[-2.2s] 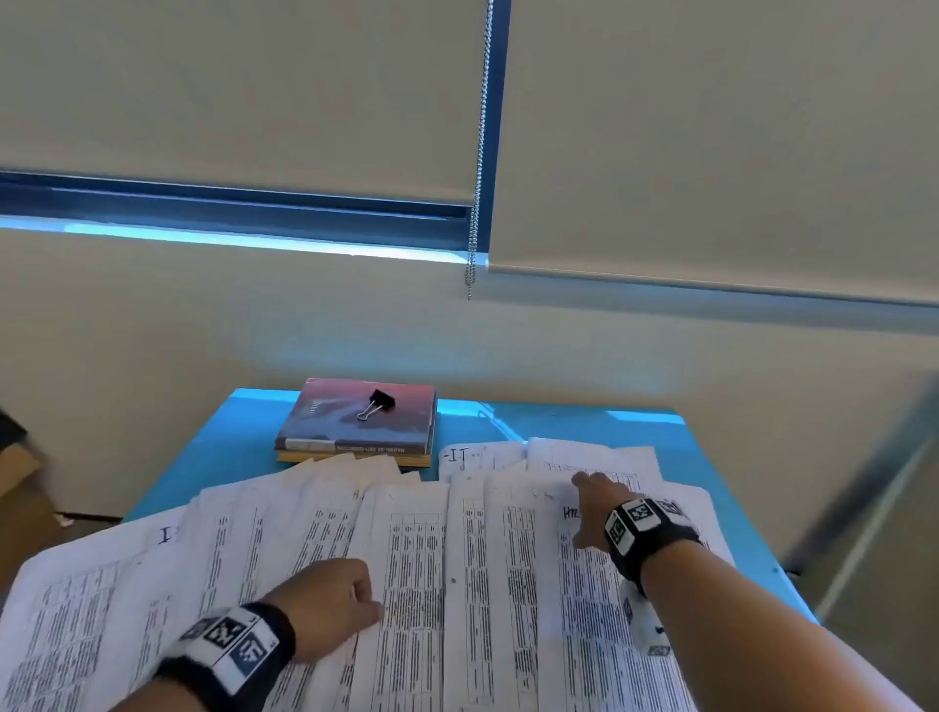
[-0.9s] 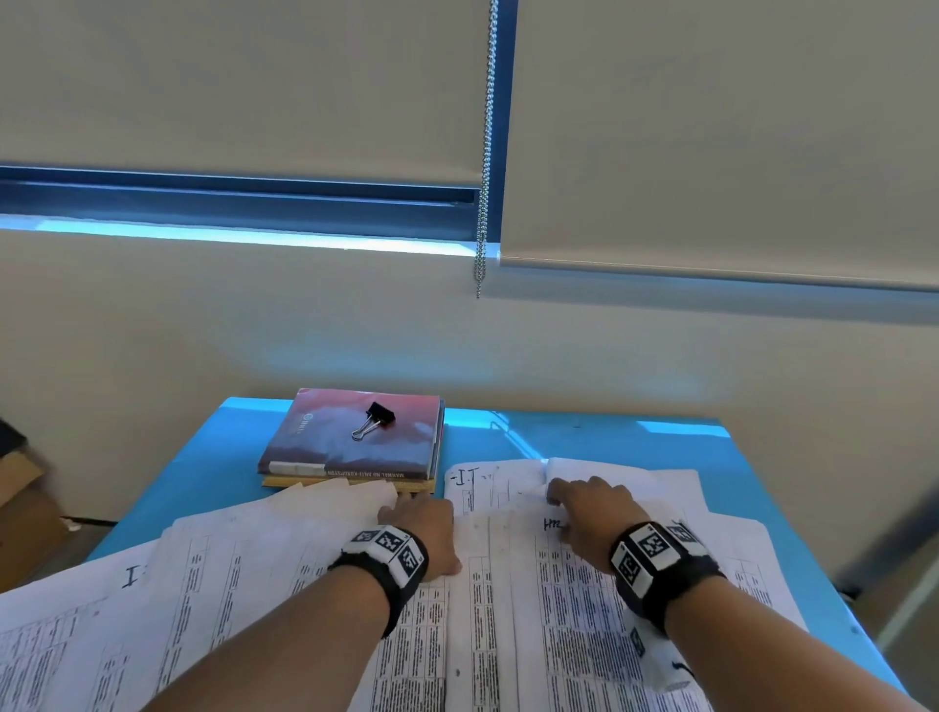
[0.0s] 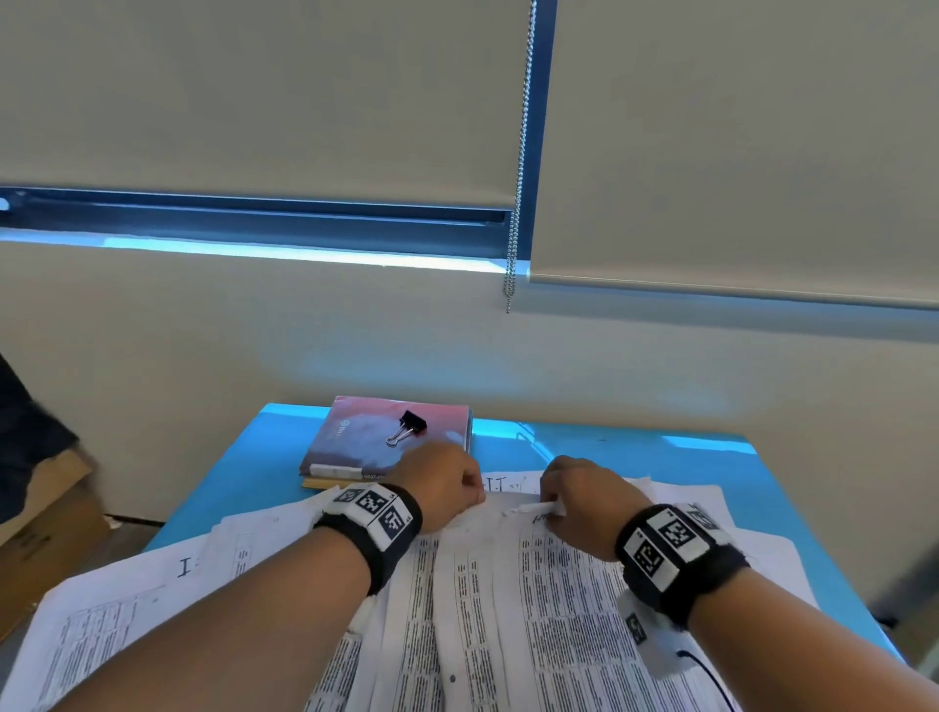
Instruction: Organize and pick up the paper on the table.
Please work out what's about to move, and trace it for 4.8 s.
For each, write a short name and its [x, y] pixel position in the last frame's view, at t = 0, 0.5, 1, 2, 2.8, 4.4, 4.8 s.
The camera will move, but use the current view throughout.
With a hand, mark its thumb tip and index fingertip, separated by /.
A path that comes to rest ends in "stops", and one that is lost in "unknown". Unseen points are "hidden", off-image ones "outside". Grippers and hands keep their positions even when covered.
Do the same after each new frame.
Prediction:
stack of printed papers: [543, 617] [515, 583] [413, 519] [418, 530] [437, 537] [335, 555] [336, 560]
thin bunch of printed sheets: hidden hidden outside outside outside [642, 582] [661, 611]
left hand: [489, 491]/[481, 493] [410, 399]/[408, 427] [345, 543]/[332, 508] [310, 543]/[313, 509] [370, 567]/[373, 549] [401, 667]/[413, 655] [296, 586]/[304, 560]
right hand: [547, 514]/[546, 513] [551, 445]/[558, 445] [392, 426]/[429, 402] [510, 520]/[510, 495] [511, 588]/[501, 556] [632, 492]/[625, 483] [670, 474]/[648, 471]

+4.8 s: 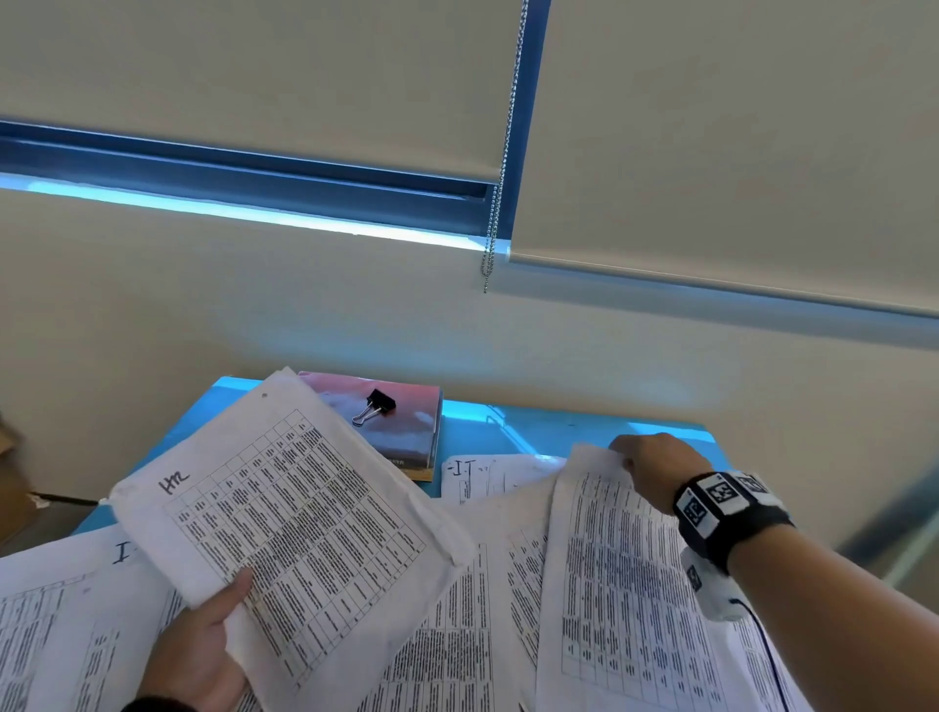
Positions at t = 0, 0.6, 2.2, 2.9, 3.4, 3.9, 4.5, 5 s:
stack of printed papers: [293, 543] [301, 547] hidden hidden hidden [331, 527] [345, 498] [430, 478]
thin bunch of printed sheets: [631, 595] [610, 609] hidden hidden hidden [766, 349] [555, 511] hidden
right hand: [638, 459]/[617, 456] [567, 501]/[547, 482] unknown

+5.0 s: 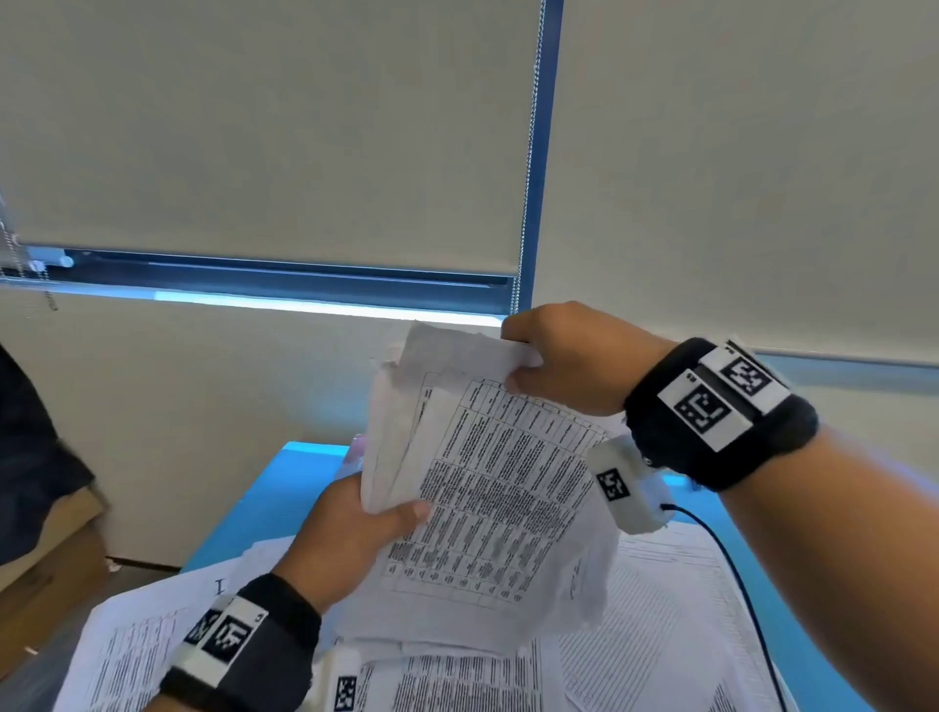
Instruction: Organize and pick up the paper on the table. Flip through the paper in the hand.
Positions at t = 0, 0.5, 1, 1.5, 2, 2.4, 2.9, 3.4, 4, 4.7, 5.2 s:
stack of printed papers: [477, 499] [458, 496] [440, 546] [480, 459] [431, 542] [444, 605] [436, 549] [328, 472] [194, 521] [261, 577] [268, 581]
bunch of printed table sheets: [454, 690] [454, 690] [454, 690] [454, 690] [454, 690] [454, 690] [454, 690] [454, 690] [443, 646] [509, 612] [520, 595]
left hand: [434, 499]/[414, 465] [394, 511]/[389, 496] [388, 569]/[391, 526] [336, 543]/[318, 511] [300, 563]/[314, 536] [305, 602]/[323, 568] [402, 533]/[411, 442] [276, 455]/[280, 457] [154, 557]/[173, 548] [228, 607]/[248, 585] [233, 608]/[263, 600]
right hand: [503, 379]/[514, 368] [530, 469]/[543, 431] [513, 516]/[521, 476] [569, 479]/[575, 452] [541, 570]/[542, 540] [554, 583]/[546, 557] [527, 505]/[518, 510] [550, 490]/[558, 470] [454, 617]/[470, 561] [531, 551]/[524, 550] [515, 545]/[501, 520]

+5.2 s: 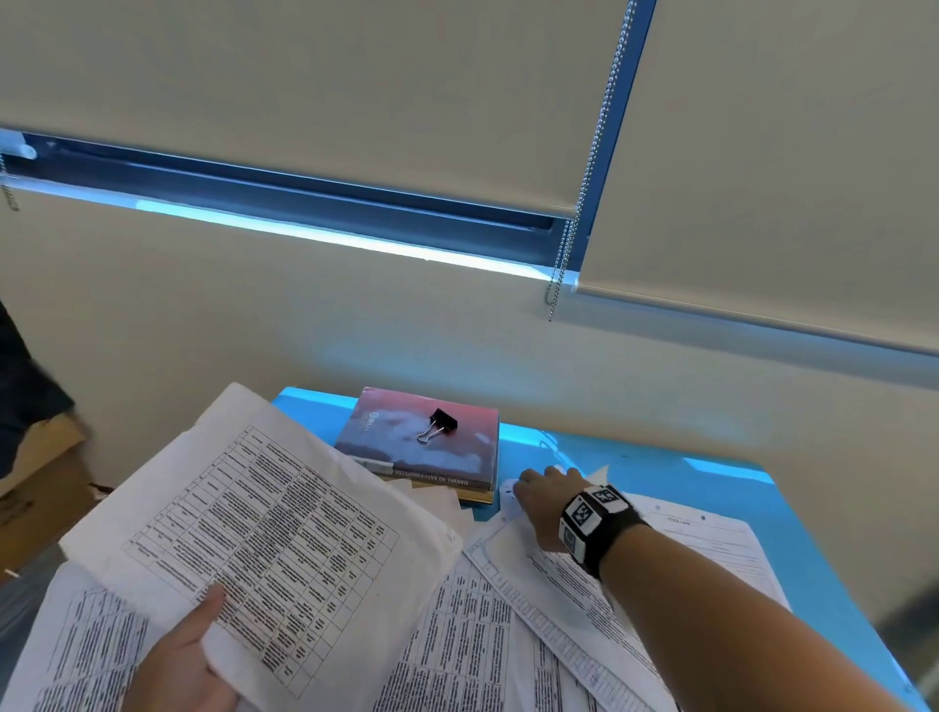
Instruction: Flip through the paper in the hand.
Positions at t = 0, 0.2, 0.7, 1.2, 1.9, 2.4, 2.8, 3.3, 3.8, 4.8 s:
stack of printed papers: [264, 555] [264, 553] [264, 559] [332, 555] [324, 558] [372, 523] [440, 516] [421, 582] [558, 527] [479, 516]
bunch of printed table sheets: [580, 617] [581, 616] [689, 622] [766, 655] [734, 651] [871, 697] hidden hidden hidden hidden
left hand: [221, 582]/[258, 578] [223, 582]/[262, 579] [209, 587]/[237, 582] [285, 576]/[305, 556] [273, 580]/[286, 563] [328, 523]/[334, 501] [443, 501]/[451, 486] [441, 497]/[466, 465] [440, 539]/[442, 504] [409, 498]/[411, 460]
right hand: [544, 529]/[527, 500] [535, 552]/[517, 502] [627, 487]/[608, 488] [719, 598]/[712, 575] [689, 576]/[674, 558] [730, 528]/[718, 514] [676, 416]/[646, 363] [658, 375]/[663, 373] [685, 370]/[734, 311] [556, 475]/[555, 460]

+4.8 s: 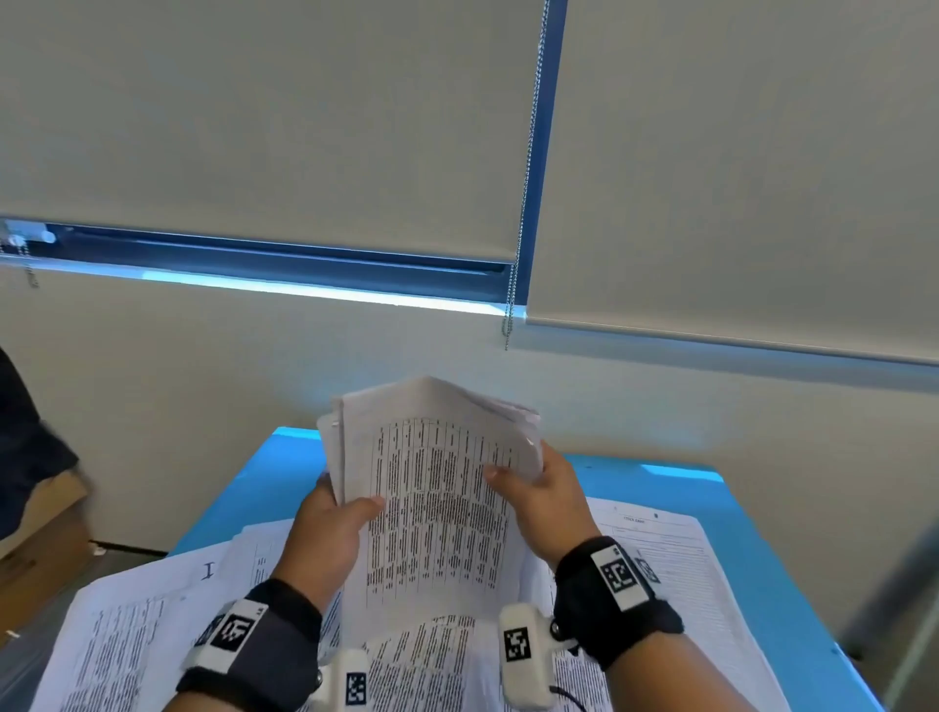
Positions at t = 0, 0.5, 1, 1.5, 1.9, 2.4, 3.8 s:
stack of printed papers: [433, 506] [447, 452] [433, 523] [437, 586] [446, 549] [454, 512] [229, 556]
sheaf of printed sheets: hidden hidden outside outside outside outside [580, 690]
left hand: [376, 497]/[377, 466] [343, 529]/[349, 501] [318, 547]/[313, 523] [319, 600]/[329, 571] [386, 544]/[370, 427] [376, 512]/[390, 504] [182, 577]/[199, 585]
right hand: [492, 468]/[491, 456] [532, 479]/[529, 450] [560, 535]/[549, 507] [562, 569]/[554, 542] [541, 497]/[533, 495] [533, 513]/[532, 467] [558, 593]/[568, 571]

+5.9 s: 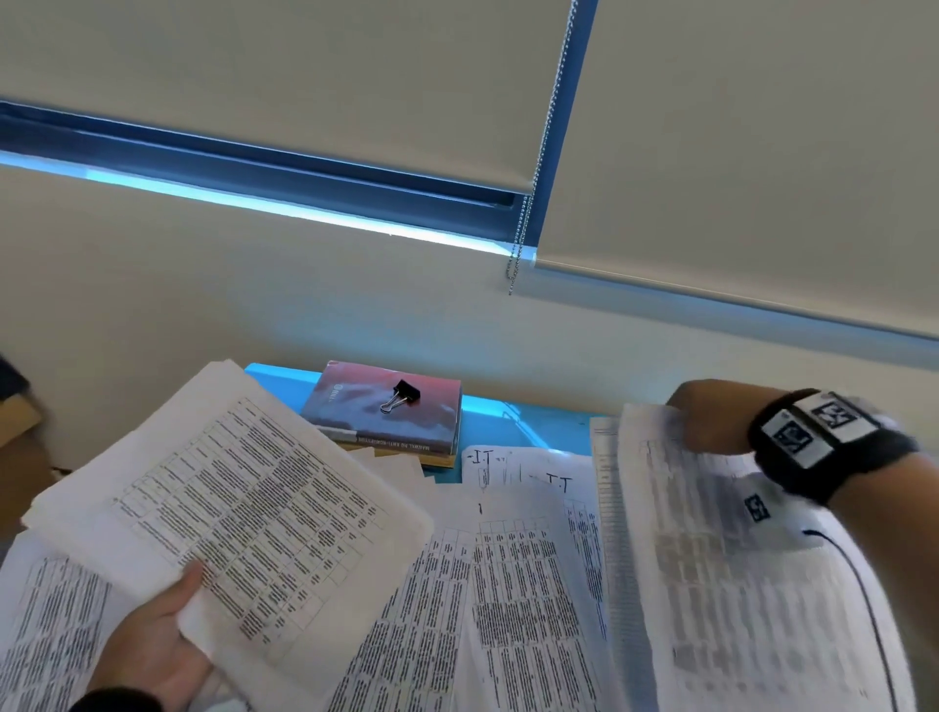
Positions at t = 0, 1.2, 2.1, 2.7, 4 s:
stack of printed papers: [242, 529] hidden [392, 471] [373, 459] [381, 487]
sheaf of printed sheets: [741, 573] hidden [663, 364] [509, 484] hidden

